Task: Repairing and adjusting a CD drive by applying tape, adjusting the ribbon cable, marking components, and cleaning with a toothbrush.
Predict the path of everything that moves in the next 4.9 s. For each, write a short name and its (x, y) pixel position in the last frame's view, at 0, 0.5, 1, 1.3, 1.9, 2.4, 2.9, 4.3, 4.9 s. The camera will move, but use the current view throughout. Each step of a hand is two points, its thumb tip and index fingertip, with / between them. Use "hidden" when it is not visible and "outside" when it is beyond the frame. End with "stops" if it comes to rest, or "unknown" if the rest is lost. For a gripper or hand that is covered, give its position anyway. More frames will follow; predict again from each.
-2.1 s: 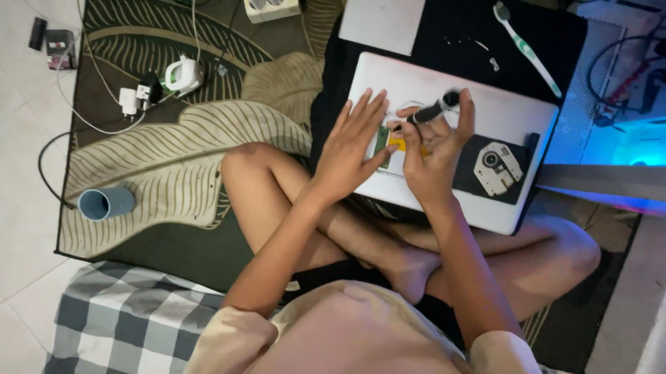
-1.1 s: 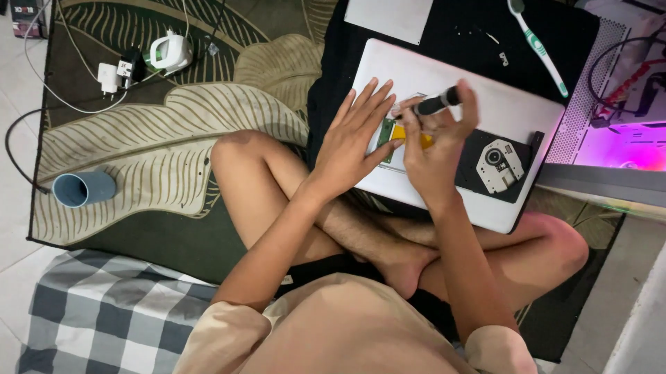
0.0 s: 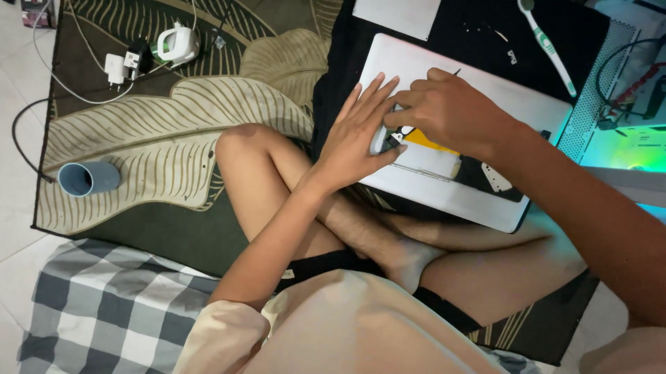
black and white screwdriver: (404, 131) (399, 132) (416, 121) (432, 172) (425, 144) (449, 108) (430, 102) (414, 103) (418, 98)
left hand: (409, 144)/(405, 96) (410, 144)/(403, 89) (408, 146)/(406, 94) (407, 149)/(405, 97) (406, 150)/(406, 96) (391, 123)/(403, 93) (402, 138)/(404, 95) stops
right hand: (412, 112)/(396, 127) (412, 106)/(393, 126) (437, 121)/(395, 106) (420, 166)/(411, 145) (419, 149)/(404, 131) (423, 121)/(490, 57) (417, 107)/(455, 79) (411, 114)/(429, 81) (403, 108)/(428, 73)

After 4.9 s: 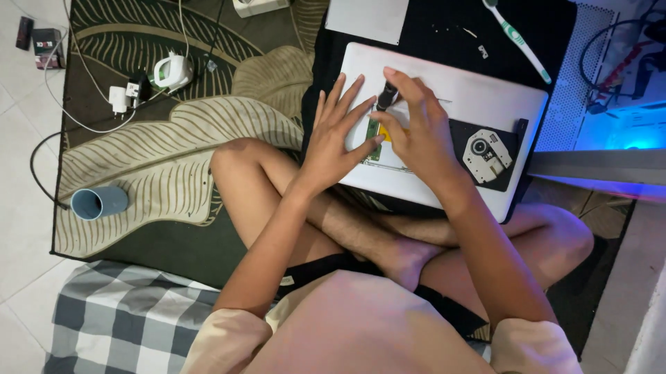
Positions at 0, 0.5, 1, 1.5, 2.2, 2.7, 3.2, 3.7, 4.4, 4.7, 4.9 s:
black and white screwdriver: (386, 99) (383, 95) (381, 99) (382, 96) (425, 84) (492, 161) (581, 212) (556, 254) (551, 240) stops
left hand: (382, 137)/(379, 96) (381, 136)/(379, 97) (382, 142)/(378, 102) (384, 141)/(376, 106) (383, 138)/(380, 96) (413, 163)/(417, 161) (470, 141)/(465, 138) (448, 13)/(445, 9) (383, 15)/(382, 11) (390, 13)/(386, 12) (429, 35)/(428, 20)
right hand: (375, 110)/(390, 75) (384, 109)/(383, 71) (368, 120)/(380, 68) (370, 112)/(377, 67) (404, 99)/(457, 50) (467, 163)/(551, 145) (553, 206)/(650, 211) (533, 246)/(593, 261) (534, 234)/(590, 243) (530, 234)/(588, 246) (528, 235)/(586, 247)

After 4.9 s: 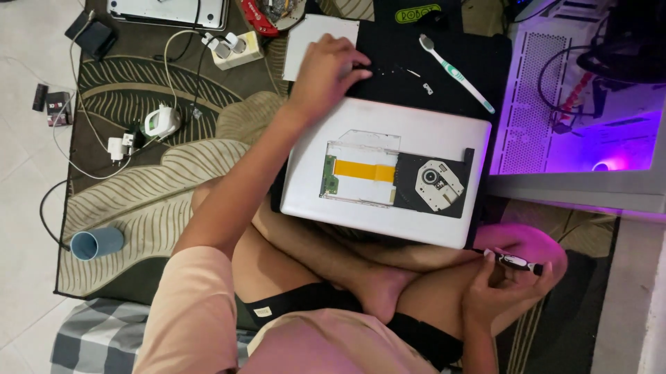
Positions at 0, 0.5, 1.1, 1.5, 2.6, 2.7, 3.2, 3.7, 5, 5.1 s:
black and white screwdriver: (512, 261) (512, 260) (511, 260) (511, 261) (510, 258) (510, 259) (509, 260) (519, 269) (348, 179) (342, 182)
left hand: (372, 74)/(370, 61) (380, 69)/(380, 69) (342, 31)/(339, 33) (317, 29)/(313, 25) (389, 71)/(392, 68) (389, 65)/(388, 61) (320, 30)/(317, 30) (319, 56)/(307, 44) (345, 203)/(332, 141) (345, 202)/(331, 141)
right hand: (495, 255)/(547, 265) (493, 254)/(546, 263) (496, 254)/(543, 260) (494, 255)/(546, 261) (495, 255)/(542, 260) (496, 256)/(542, 261) (495, 255)/(542, 259) (503, 257)/(558, 278) (338, 184)/(355, 158) (334, 187)/(349, 162)

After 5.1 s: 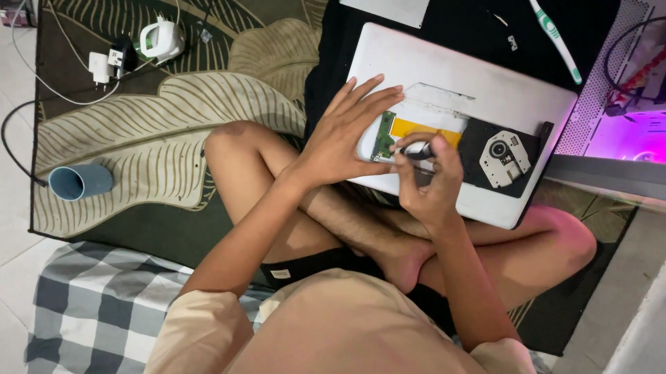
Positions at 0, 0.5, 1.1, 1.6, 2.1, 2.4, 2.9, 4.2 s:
black and white screwdriver: (415, 151) (412, 156) (418, 158) (417, 159) (414, 160) (422, 154) (443, 145) (488, 145)
left hand: (402, 172)/(404, 98) (403, 170)/(404, 100) (404, 173)/(405, 99) (401, 171)/(405, 99) (406, 176)/(404, 99) (404, 175)/(404, 100) (405, 176)/(405, 99) (413, 13)/(412, 10)
right hand: (397, 154)/(438, 129) (391, 158)/(421, 143) (400, 164)/(429, 147) (397, 161)/(437, 148) (386, 164)/(431, 151) (403, 159)/(445, 141) (415, 151)/(483, 126) (465, 146)/(536, 129)

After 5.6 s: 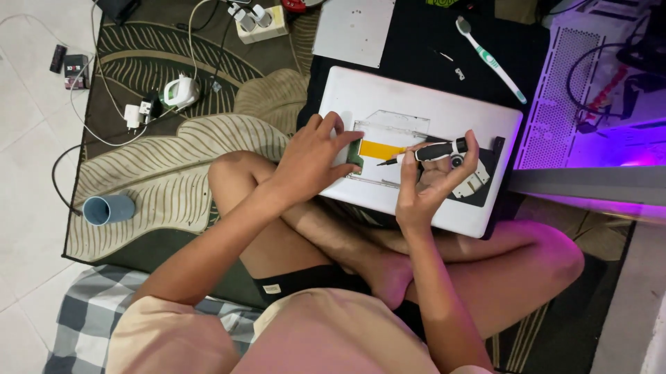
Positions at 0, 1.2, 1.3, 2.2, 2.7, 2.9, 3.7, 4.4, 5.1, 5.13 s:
black and white screwdriver: (429, 153) (424, 161) (417, 159) (376, 134) (373, 134) (380, 126) (451, 111) (463, 93) stops
small green circuit board: (354, 154) (354, 154) (354, 154) (354, 154) (354, 154) (357, 151) (359, 203) (337, 216) (389, 183) (392, 185)
white and green toothbrush: (491, 60) (491, 60) (491, 60) (491, 60) (491, 60) (491, 60) (491, 60) (490, 58) (420, 245) (405, 248)
left hand: (355, 169)/(357, 139) (367, 201)/(362, 115) (367, 199)/(359, 114) (369, 192)/(352, 112) (368, 193)/(357, 121) (368, 194)/(357, 122) (345, 180)/(355, 167) (331, 209)/(336, 201) (370, 195)/(358, 198) (372, 197)/(362, 199)
right hand: (411, 151)/(480, 131) (410, 155)/(477, 134) (406, 151)/(452, 121) (366, 142)/(372, 133) (355, 135)/(361, 144) (365, 133)/(371, 124) (426, 122)/(437, 108) (495, 68)/(512, 60) (427, 264)/(433, 239) (426, 263)/(431, 238)

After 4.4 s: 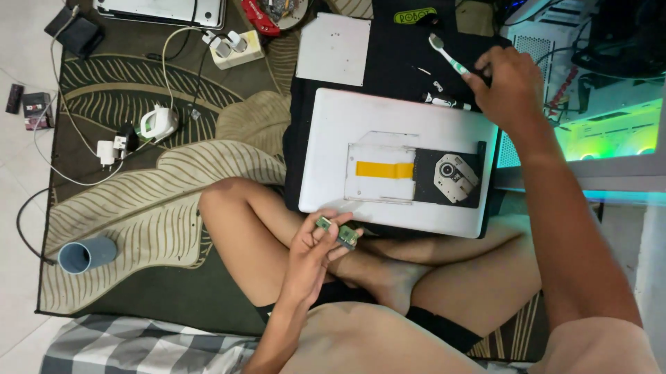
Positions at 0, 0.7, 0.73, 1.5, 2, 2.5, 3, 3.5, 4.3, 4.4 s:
small green circuit board: (338, 232) (387, 195) (390, 196) (411, 200) (414, 211) (378, 207) (390, 216) (395, 227) (394, 213) (393, 214)
white and green toothbrush: (461, 69) (422, 251) (408, 256) (437, 241) (479, 226) (430, 257) (456, 228) (462, 233) (420, 254) (424, 253)
left hand: (334, 227)/(336, 217) (371, 209)/(359, 213) (374, 211)/(363, 213) (392, 218)/(400, 203) (398, 221)/(403, 210) (391, 218)/(384, 176) (392, 231)/(400, 193) (391, 231)/(410, 218) (385, 227)/(405, 209) (381, 221)/(404, 206)
right hand: (467, 77)/(481, 69) (431, 268)/(433, 243) (430, 267)/(431, 242) (456, 254)/(439, 232) (488, 243)/(487, 224) (441, 268)/(434, 250) (466, 243)/(460, 222) (476, 247)/(467, 227) (429, 265)/(425, 244) (440, 266)/(434, 246)

